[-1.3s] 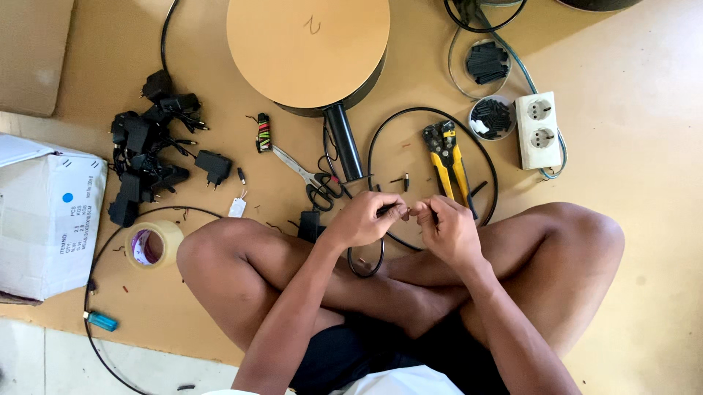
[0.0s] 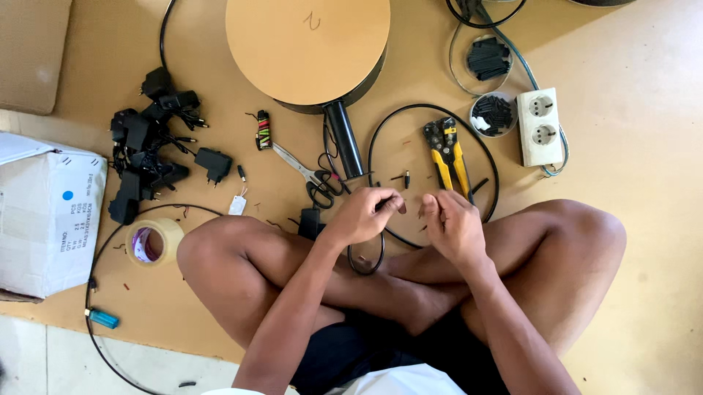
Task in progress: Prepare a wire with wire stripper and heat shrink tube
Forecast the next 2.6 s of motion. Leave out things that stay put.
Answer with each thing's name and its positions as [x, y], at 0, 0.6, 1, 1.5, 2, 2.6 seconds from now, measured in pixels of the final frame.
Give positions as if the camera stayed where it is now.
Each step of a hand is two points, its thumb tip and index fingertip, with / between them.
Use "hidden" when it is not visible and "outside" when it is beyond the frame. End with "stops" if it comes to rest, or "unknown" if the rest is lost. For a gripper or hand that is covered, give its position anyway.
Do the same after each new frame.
left hand: [401, 197]/[404, 213] [401, 201]/[403, 217] [408, 207]/[414, 209] [396, 187]/[400, 191] [401, 189]/[404, 201] [403, 192]/[406, 204]
right hand: [422, 195]/[423, 201] [414, 200]/[418, 203] [424, 195]/[427, 213] [405, 203]/[408, 192] [412, 200]/[409, 202] [415, 201]/[418, 207]

